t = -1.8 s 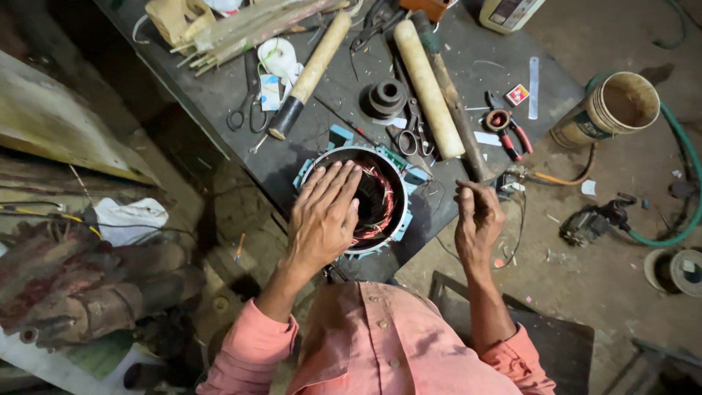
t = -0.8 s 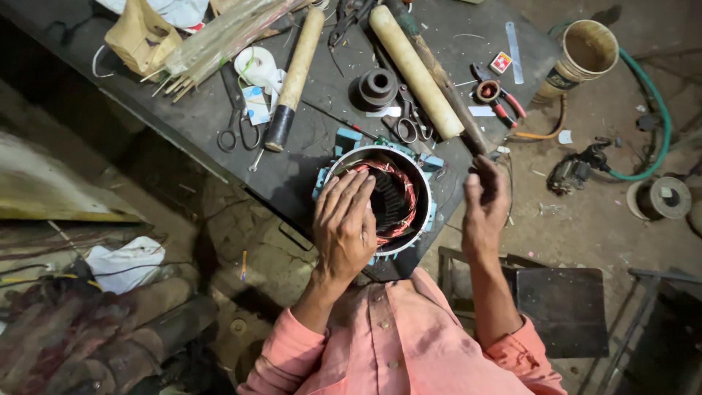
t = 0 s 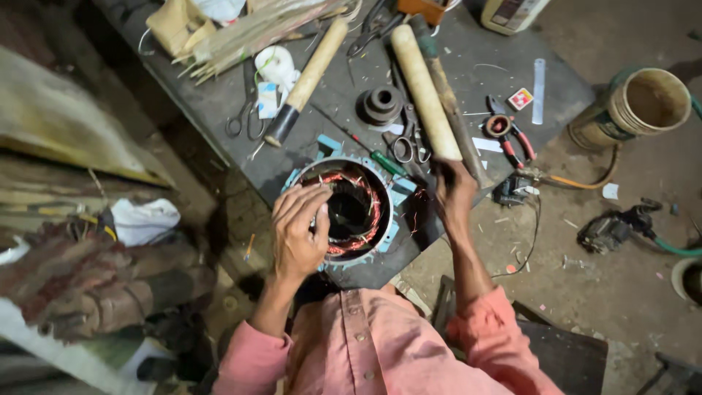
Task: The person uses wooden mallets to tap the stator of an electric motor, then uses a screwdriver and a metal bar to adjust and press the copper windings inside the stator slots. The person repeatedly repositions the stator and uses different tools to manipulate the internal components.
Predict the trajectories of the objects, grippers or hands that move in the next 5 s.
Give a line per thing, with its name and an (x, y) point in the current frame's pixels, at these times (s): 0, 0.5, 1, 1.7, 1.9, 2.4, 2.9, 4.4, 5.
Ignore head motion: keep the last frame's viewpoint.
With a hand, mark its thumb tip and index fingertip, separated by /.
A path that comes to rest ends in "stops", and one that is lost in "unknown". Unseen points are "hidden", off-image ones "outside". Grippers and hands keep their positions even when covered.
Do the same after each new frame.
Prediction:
large dark metal scissors: (248, 99) (248, 99) (248, 99) (239, 86) (222, 89) (266, 196) (309, 226) (456, 215) (427, 219)
left hand: (323, 205)/(328, 191) (325, 204)/(328, 193) (259, 163)/(262, 150) (262, 110)/(250, 76) (256, 107)/(226, 69) (289, 202)/(279, 185) (320, 219)/(321, 217) (366, 225)/(368, 221) (362, 222)/(364, 221)
right hand: (440, 167)/(439, 157) (422, 133)/(418, 136) (490, 155)/(488, 145) (342, 221)/(345, 207) (342, 218)/(344, 205) (319, 257)/(308, 248) (336, 280)/(330, 241) (495, 240)/(465, 200) (466, 250)/(460, 210)

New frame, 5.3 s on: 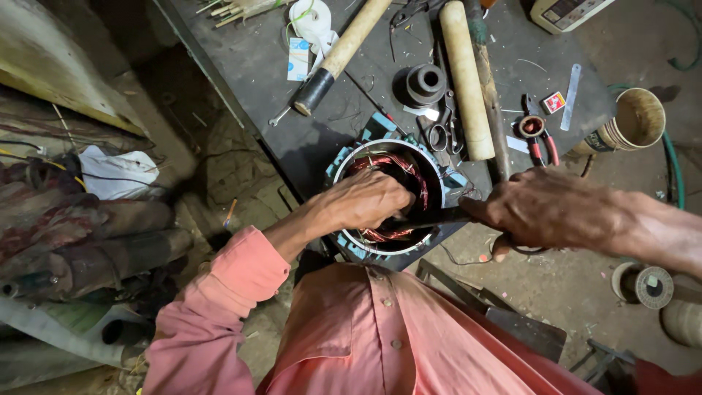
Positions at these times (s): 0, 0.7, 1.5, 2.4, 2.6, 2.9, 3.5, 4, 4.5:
blue motor stator with copper windings: (388, 199) (391, 199) (394, 199) (384, 196) (382, 195) (381, 196) (402, 206) stops
large dark metal scissors: (458, 215) (445, 218) (450, 214) (427, 187) (420, 180) (415, 174) (479, 199) (498, 230) (478, 234)
left hand: (390, 208)/(390, 205) (388, 208)/(406, 204) (394, 194)/(400, 196) (354, 140)/(357, 125) (349, 150)/(356, 138) (338, 164)/(342, 146) (395, 222)/(396, 211) (395, 231)/(403, 227) (394, 219)/(397, 218)
right hand: (486, 238)/(517, 226) (469, 274)/(475, 226) (487, 265)/(486, 221) (400, 204)/(450, 183) (396, 201)/(441, 175) (399, 198)/(437, 164) (480, 244)/(496, 187) (530, 269)/(509, 217) (515, 272)/(489, 224)

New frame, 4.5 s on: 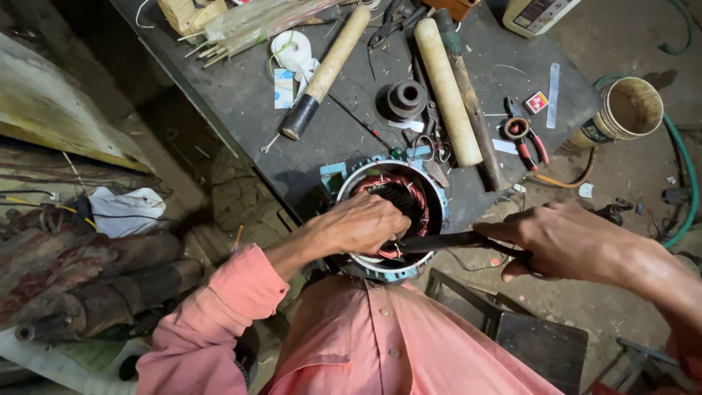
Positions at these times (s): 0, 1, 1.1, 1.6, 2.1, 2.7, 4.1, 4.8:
large dark metal scissors: (472, 239) (444, 235) (442, 233) (428, 234) (486, 210) (422, 196) (515, 179) (501, 233)
left hand: (387, 232)/(390, 231) (380, 224)/(400, 219) (383, 222)/(401, 219) (384, 223)/(397, 218) (365, 174)/(371, 162) (351, 157)/(362, 154) (351, 214)/(341, 208) (401, 243)/(406, 237)
right hand: (511, 275)/(482, 228) (474, 282)/(471, 236) (474, 283)/(466, 235) (465, 278)/(439, 236) (502, 259)/(505, 194) (399, 221)/(443, 191) (486, 215)/(521, 166) (532, 281)/(505, 224)

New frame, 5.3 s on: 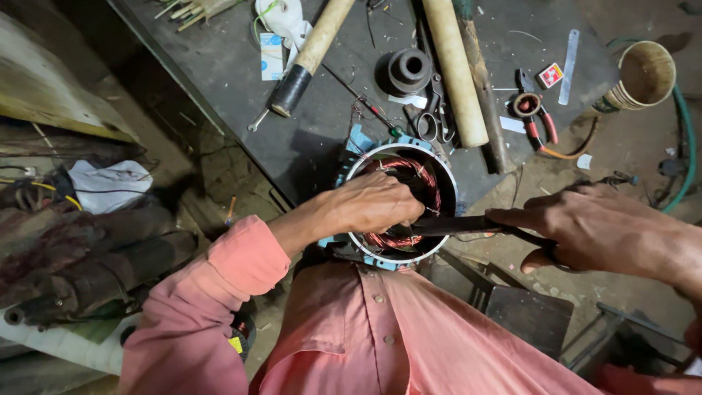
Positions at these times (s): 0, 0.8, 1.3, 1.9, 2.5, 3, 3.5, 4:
blue motor stator with copper windings: (400, 204) (406, 203) (406, 204) (404, 201) (405, 198) (399, 199) (394, 194) (396, 185)
large dark metal scissors: (483, 224) (470, 234) (449, 235) (444, 232) (440, 231) (535, 222) (485, 167) (468, 158)
left hand: (404, 220)/(401, 215) (408, 220)/(410, 209) (403, 217)/(410, 215) (404, 213)/(415, 209) (399, 215)/(422, 204) (411, 212)/(416, 201) (429, 224)/(418, 206) (429, 211)/(419, 202)
right hand: (527, 262)/(488, 208) (518, 277)/(486, 228) (483, 291)/(460, 243) (475, 294)/(437, 233) (452, 287)/(427, 239) (564, 278)/(567, 228) (442, 200)/(489, 170) (432, 192)/(468, 163)

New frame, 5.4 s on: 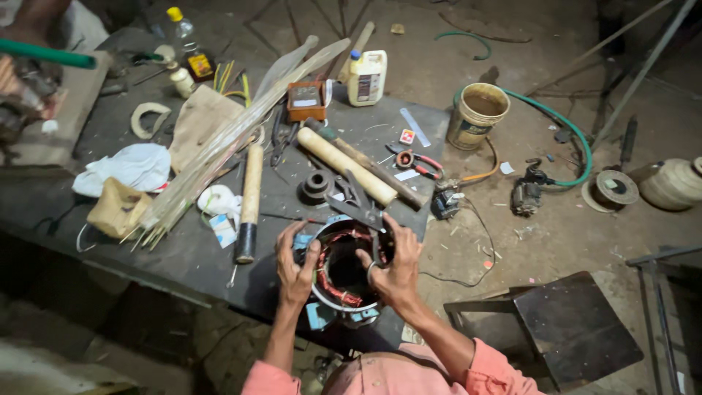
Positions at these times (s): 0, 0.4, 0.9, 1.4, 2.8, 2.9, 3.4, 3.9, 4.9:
blue motor stator with copper windings: (349, 267) (345, 267) (356, 268) (364, 268) (363, 270) (363, 270) (369, 274) stops
large dark metal scissors: (365, 213) (371, 225) (369, 218) (384, 209) (445, 255) (450, 260) (441, 273) (424, 281) (401, 278)
left hand: (312, 242)/(302, 224) (310, 238)/(308, 226) (302, 261)/(300, 260) (317, 292)/(301, 279) (373, 293)/(375, 289) (373, 297)/(376, 292) (374, 298)/(379, 297) (376, 293)/(379, 289) (377, 289)/(381, 281)
right hand: (359, 255)/(386, 215) (358, 256)/(382, 217) (360, 249)/(373, 206) (369, 237)/(383, 195) (476, 280)/(447, 245) (484, 282)/(451, 249) (481, 291)/(441, 260) (464, 315)/(430, 274) (431, 317)/(403, 289)

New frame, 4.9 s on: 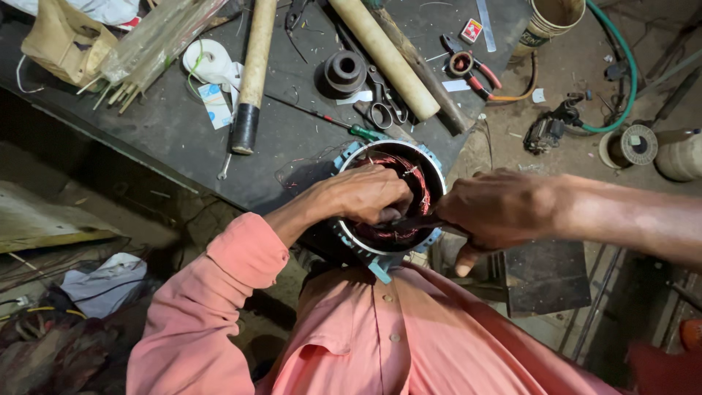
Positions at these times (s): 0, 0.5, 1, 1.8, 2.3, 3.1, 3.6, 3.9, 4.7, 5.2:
large dark metal scissors: (433, 222) (428, 217) (499, 184) (476, 158) (430, 96) (484, 208) (471, 213) (461, 216) (449, 215) (432, 217)
left hand: (392, 217)/(398, 209) (392, 210)/(399, 203) (365, 161)/(369, 150) (348, 191)/(354, 134) (354, 223)/(305, 199) (392, 222)/(396, 215) (399, 216)/(397, 210) (395, 214)/(401, 206) stops
right hand: (461, 277)/(429, 231) (461, 255)/(417, 224) (498, 225)/(501, 161) (444, 170)/(483, 144) (406, 119)/(431, 69) (505, 244)/(494, 200) (511, 245)/(477, 197) (492, 262)/(460, 210) (486, 251)/(456, 216) (461, 264)/(433, 222)

